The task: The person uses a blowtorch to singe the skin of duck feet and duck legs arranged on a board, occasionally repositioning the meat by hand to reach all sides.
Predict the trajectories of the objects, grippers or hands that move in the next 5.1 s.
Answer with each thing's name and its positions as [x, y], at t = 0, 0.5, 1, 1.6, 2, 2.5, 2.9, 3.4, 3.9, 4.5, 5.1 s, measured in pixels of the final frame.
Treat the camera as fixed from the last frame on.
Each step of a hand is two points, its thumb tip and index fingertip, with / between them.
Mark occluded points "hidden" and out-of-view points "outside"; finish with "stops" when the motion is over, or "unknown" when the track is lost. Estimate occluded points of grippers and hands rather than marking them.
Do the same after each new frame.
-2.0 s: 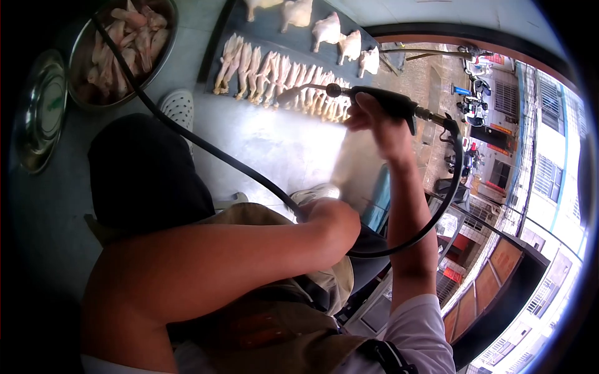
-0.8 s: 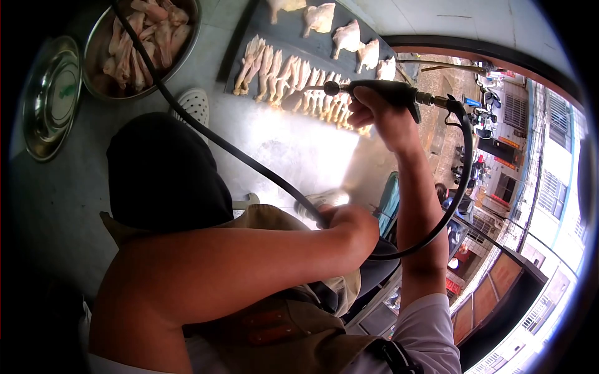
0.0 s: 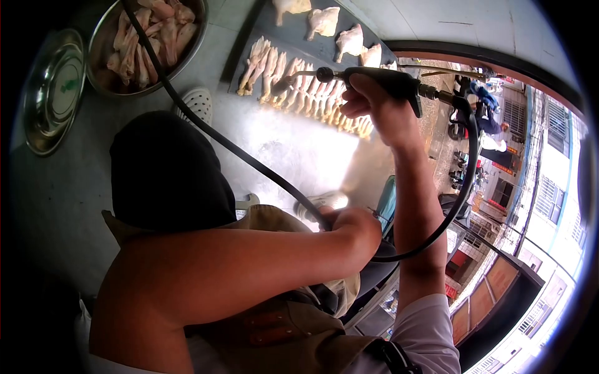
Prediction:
black gas blowtorch: [376, 81] [369, 74] [335, 48] [440, 210] [433, 226] [435, 225] [432, 225] [433, 223] [432, 224] [427, 214] [392, 104]
black rubber gas hose: [304, 201] [301, 212] [285, 200] [300, 200] [288, 189] [308, 214] [309, 217] [320, 208] [319, 208] [320, 206] [240, 205]
small dark lighter: hidden hidden hidden [245, 114] [256, 66] hidden hidden hidden hidden [259, 120] hidden
left hand: [333, 250]/[344, 240] [334, 260]/[345, 248] [334, 242]/[334, 238] [241, 127]/[236, 130] [260, 71]/[252, 70] [255, 90]/[245, 85] [258, 85]/[249, 82] [259, 82]/[250, 81] [263, 85]/[255, 84] [259, 125]/[249, 122] [284, 232]/[284, 224]
right hand: [354, 81]/[346, 88] [340, 68]/[331, 74] [305, 52]/[299, 63] [442, 223]/[439, 204] [434, 237]/[429, 224] [437, 235]/[430, 221] [434, 236]/[430, 221] [437, 234]/[431, 220] [436, 235]/[433, 220] [432, 218]/[427, 206] [376, 95]/[362, 102]

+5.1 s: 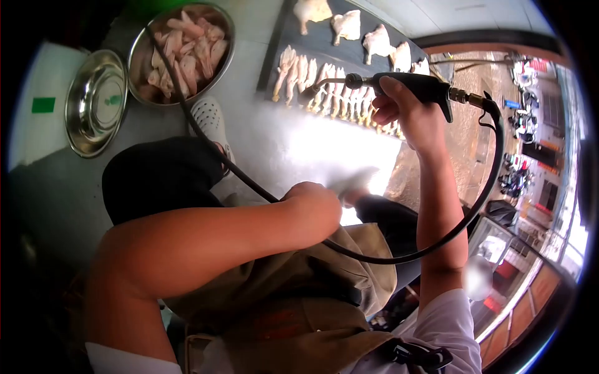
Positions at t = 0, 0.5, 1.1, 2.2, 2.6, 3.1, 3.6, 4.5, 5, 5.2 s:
black gas blowtorch: [404, 87] [363, 63] [363, 70] [340, 49] [361, 81] [424, 138] [400, 48] [265, 58] [256, 70] [254, 67]
black rubber gas hose: [271, 198] [276, 195] [286, 192] [289, 192] [283, 195] [274, 194] [292, 187] [316, 227] [316, 234] [312, 230]
left hand: [313, 225]/[314, 218] [314, 223]/[314, 218] [333, 210]/[331, 198] [331, 213]/[354, 194] [326, 223]/[327, 213] [324, 233]/[320, 231] [333, 222]/[332, 219] [349, 224]/[341, 227] stops
right hand: [386, 79]/[376, 89] [342, 61]/[337, 72] [337, 70]/[336, 80] [312, 55]/[312, 63] [333, 78]/[331, 89] [415, 121]/[398, 114] [370, 44]/[382, 25] [269, 65]/[270, 54] [262, 74]/[263, 62] [263, 70]/[264, 56]

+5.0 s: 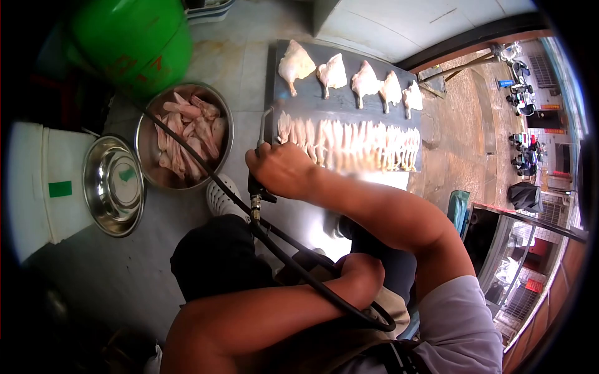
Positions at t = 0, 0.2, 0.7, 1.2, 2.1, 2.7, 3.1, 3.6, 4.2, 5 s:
black gas blowtorch: [256, 168] [254, 165] [253, 164] [317, 218] [306, 199] [254, 143] [255, 150] [260, 155] [259, 144] [266, 138]
black rubber gas hose: [332, 297] [329, 295] [329, 298] [350, 282] [346, 264] [339, 243] [342, 247] [344, 248] [346, 245] [351, 245]
left hand: [362, 282]/[357, 280] [361, 284]/[358, 281] [360, 272]/[356, 273] [285, 177]/[300, 185] [293, 193]/[309, 197] [349, 214]/[354, 233] [353, 220]/[357, 237] [357, 224]/[358, 240] [358, 221]/[360, 237] [363, 222]/[363, 237]
right hand: [263, 170]/[261, 158] [263, 166]/[261, 153] [264, 166]/[257, 151] [323, 221]/[312, 186] [315, 204]/[306, 169] [264, 148]/[260, 137] [266, 153]/[261, 142] [269, 156]/[266, 145] [268, 142]/[261, 130] [278, 137]/[267, 120]

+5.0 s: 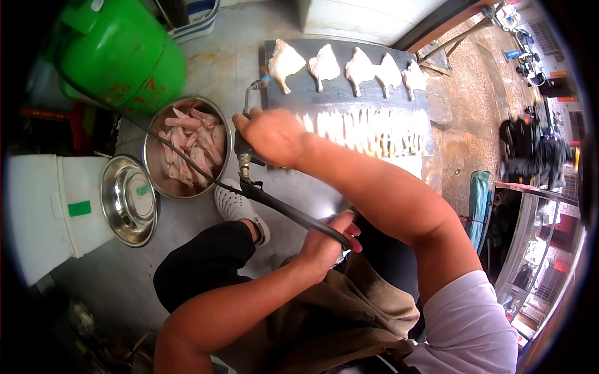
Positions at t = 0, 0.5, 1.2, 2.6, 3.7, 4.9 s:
black gas blowtorch: [243, 138] [275, 124] [391, 123] [385, 121] [367, 72] [366, 70]
black rubber gas hose: [341, 238] [358, 245] [390, 239] [403, 247] [418, 228] [422, 220]
small dark lighter: hidden hidden [378, 224] [392, 231] [399, 217] [400, 210]
left hand: [350, 214]/[356, 229] [366, 222]/[368, 242] [390, 223]/[388, 239] [404, 231]/[396, 245] [410, 215]/[401, 233] [410, 205]/[402, 223]
right hand: [254, 136]/[243, 121] [283, 129]/[272, 103] [389, 111]/[383, 109] [378, 107]/[374, 100] [350, 67]/[352, 57] [348, 66]/[349, 57]

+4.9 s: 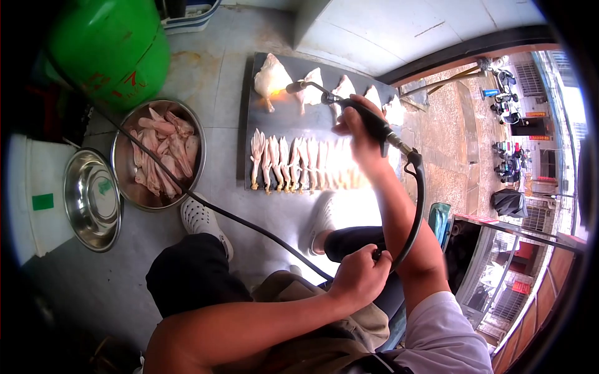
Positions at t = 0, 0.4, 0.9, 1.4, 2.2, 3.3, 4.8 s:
black gas blowtorch: [365, 117] [368, 108] [363, 103] [359, 97] [344, 98] [281, 90] [285, 52]
black rubber gas hose: [395, 265] [395, 260] [392, 257] [389, 253] [392, 257] [387, 250] [389, 230]
small dark lighter: [376, 254] [376, 250] [371, 247] [365, 245] [370, 248] [363, 241] [361, 215]
left hand: [386, 252]/[376, 266] [386, 247]/[376, 261] [382, 245]/[375, 257] [379, 242]/[374, 258] [380, 245]/[371, 258] [369, 237]/[365, 254] [369, 211]/[368, 224]
right hand: [349, 111]/[350, 99] [352, 101]/[353, 89] [345, 97]/[348, 86] [340, 89]/[343, 79] [324, 95]/[328, 80] [260, 95]/[262, 77] [259, 61]/[262, 48]

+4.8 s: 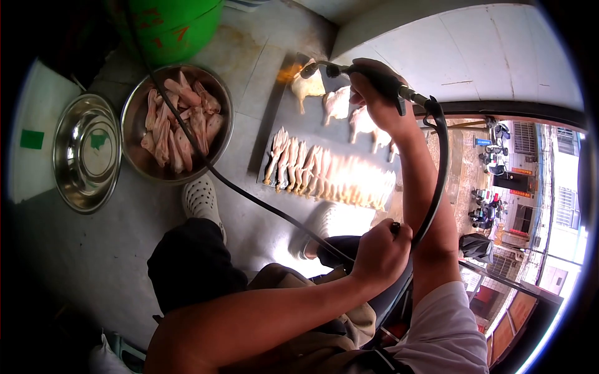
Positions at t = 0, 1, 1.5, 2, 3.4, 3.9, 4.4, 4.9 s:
black gas blowtorch: [377, 79] [385, 74] [383, 64] [383, 64] [393, 70] [395, 72] [395, 73] [403, 83]
black rubber gas hose: [416, 243] [413, 238] [413, 232] [411, 231] [407, 230] [408, 229] [407, 229] [403, 237]
right hand: [355, 77]/[354, 65] [366, 70]/[366, 60] [361, 60]/[359, 55] [366, 58]/[364, 53] [378, 63]/[376, 58] [380, 64]/[376, 61] [381, 65]/[378, 60] [390, 74]/[386, 70]

